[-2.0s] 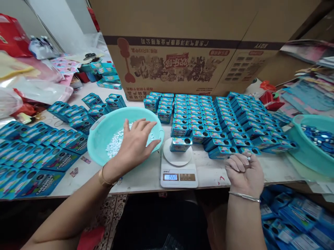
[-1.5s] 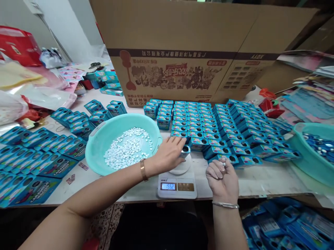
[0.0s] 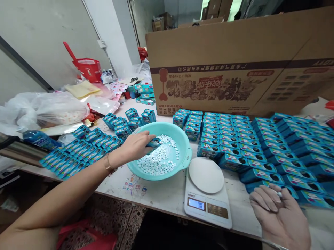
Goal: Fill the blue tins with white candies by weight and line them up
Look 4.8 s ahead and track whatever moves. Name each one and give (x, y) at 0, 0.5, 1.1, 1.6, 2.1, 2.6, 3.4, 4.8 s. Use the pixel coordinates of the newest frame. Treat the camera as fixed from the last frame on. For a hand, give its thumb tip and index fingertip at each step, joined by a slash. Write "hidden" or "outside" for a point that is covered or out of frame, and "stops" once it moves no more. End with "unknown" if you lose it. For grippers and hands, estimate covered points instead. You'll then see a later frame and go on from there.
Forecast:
blue candy tin: (153, 143) (175, 145) (222, 173) (222, 173) (222, 173) (222, 171) (218, 171) (215, 170)
handful of white candies: (279, 195) (288, 202) (312, 219) (306, 215) (305, 212) (256, 168) (245, 159) (277, 169)
left hand: (151, 148)/(153, 142) (174, 148)/(176, 138) (215, 175)/(217, 135) (207, 172)/(212, 135) (217, 181)/(229, 150) (220, 177)/(214, 167) (222, 177)/(215, 161) (215, 176)/(211, 158)
right hand: (271, 189)/(279, 192) (282, 194)/(290, 199) (308, 208)/(313, 217) (305, 202)/(309, 212) (302, 200)/(306, 209) (267, 154)/(258, 164) (254, 145)/(244, 155) (284, 155)/(277, 166)

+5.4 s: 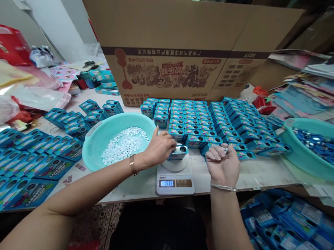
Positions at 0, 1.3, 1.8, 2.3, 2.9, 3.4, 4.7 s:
blue candy tin: (178, 152) (150, 107) (147, 111) stops
blue candy tin: (114, 106) (114, 106) (114, 106) (122, 88) (179, 147) (175, 147) (175, 147)
blue candy tin: (110, 110) (110, 110) (110, 110) (118, 93) (174, 155) (135, 187) (79, 184)
handful of white candies: (225, 151) hidden hidden hidden (248, 184) (223, 169) (189, 133)
left hand: (174, 147)/(174, 150) (144, 111)/(149, 105) (107, 112)/(119, 100) (119, 99)/(124, 84) (173, 159)/(182, 141) (122, 195)/(139, 178) (132, 195)/(121, 172)

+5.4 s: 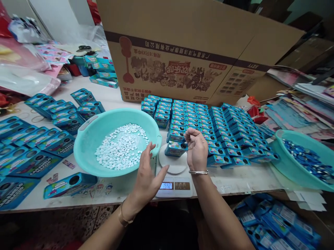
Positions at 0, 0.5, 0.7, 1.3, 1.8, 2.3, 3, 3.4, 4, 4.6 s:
blue candy tin: (176, 149) (176, 149) (176, 149) (176, 149) (176, 149) (176, 149) (178, 149) (179, 149) (179, 149) (145, 122)
handful of white candies: hidden hidden hidden hidden (110, 151) (154, 135) (221, 163) (228, 169) (229, 175) (219, 173)
left hand: (166, 165)/(152, 143) (126, 174)/(102, 155) (105, 188)/(78, 174) (122, 174)/(98, 161) (121, 174)/(88, 166) (123, 177)/(91, 164) (173, 145)/(173, 147) (144, 135)/(145, 126) (175, 150)/(178, 136) (144, 127)/(148, 117)
right hand: (191, 136)/(189, 132) (214, 140)/(215, 137) (209, 140)/(209, 137) (114, 170)/(120, 160) (104, 149)/(105, 149) (154, 121)/(153, 127) (221, 154)/(224, 160) (225, 160)/(230, 165) (228, 165)/(232, 170) (215, 164)/(222, 168)

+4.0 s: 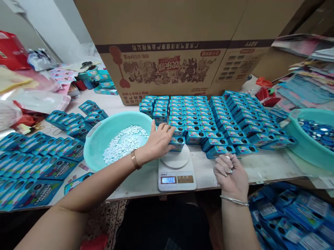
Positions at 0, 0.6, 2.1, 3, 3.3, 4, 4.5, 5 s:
blue candy tin: (177, 144) (135, 121) (161, 115) (159, 122) stops
blue candy tin: (77, 183) (77, 183) (77, 183) (77, 183) (79, 185) (167, 150) (176, 145) (176, 145)
handful of white candies: (230, 164) (220, 163) (226, 166) (224, 164) (221, 162) (215, 158) (219, 158) (215, 156)
left hand: (173, 145)/(175, 131) (135, 126)/(138, 116) (161, 116)/(164, 107) (144, 117)/(140, 100) (90, 176)/(81, 154) (161, 159)/(164, 149) (170, 147)/(164, 121) (139, 163)/(123, 144)
right hand: (228, 154)/(233, 159) (214, 154)/(222, 158) (222, 157)/(228, 160) (217, 158)/(227, 161) unknown

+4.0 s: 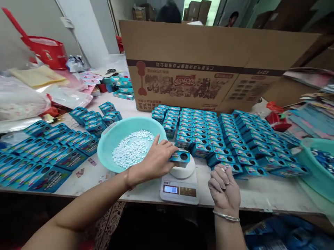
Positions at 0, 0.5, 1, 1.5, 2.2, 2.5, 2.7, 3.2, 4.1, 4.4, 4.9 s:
blue candy tin: (179, 158) (186, 155) (186, 155) (189, 155) (188, 154) (184, 155) (184, 155) (187, 156) (188, 154) (185, 156) (185, 156)
handful of white candies: (225, 175) (229, 176) (224, 173) (211, 147) (219, 147) (239, 179) (246, 190) (238, 184) (217, 149) hidden hidden
left hand: (172, 166)/(175, 157) (181, 156)/(180, 130) (151, 166)/(141, 145) (191, 163)/(190, 142) (194, 159)/(190, 140) (164, 153)/(160, 138) (167, 157)/(165, 142) (181, 158)/(183, 148) (193, 160)/(191, 145) (167, 156)/(165, 142) (169, 162)/(170, 151)
right hand: (226, 169)/(228, 172) (227, 170)/(231, 172) (224, 158)/(226, 162) (218, 133)/(211, 139) (220, 137)/(219, 143) (237, 167)/(242, 173) (243, 178)/(248, 183) (239, 170)/(240, 176) (221, 138)/(218, 143) (242, 171)/(243, 174) (242, 191)/(242, 189)

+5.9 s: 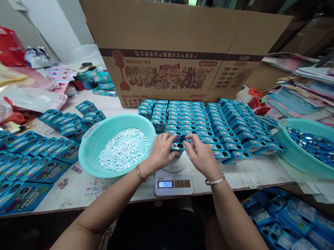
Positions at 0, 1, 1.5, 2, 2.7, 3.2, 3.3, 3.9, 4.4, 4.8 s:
blue candy tin: (177, 148) (200, 147) (191, 140) hidden hidden hidden hidden hidden hidden hidden
blue candy tin: (67, 151) (67, 151) (67, 151) (67, 151) (72, 150) (68, 151) (55, 147) (166, 145) (174, 150) (174, 150)
handful of white candies: hidden hidden hidden hidden (117, 163) (123, 149) (126, 147) (205, 156) (221, 167) (217, 156)
left hand: (177, 151)/(177, 138) (204, 155)/(209, 146) (209, 163)/(210, 135) (66, 155)/(53, 142) (74, 153)/(73, 141) (69, 155)/(73, 145) (61, 150)/(58, 142) (166, 149)/(168, 136) (159, 154)/(150, 124) (133, 162)/(120, 141)
right hand: (185, 143)/(185, 141) (243, 189)/(237, 188) unknown

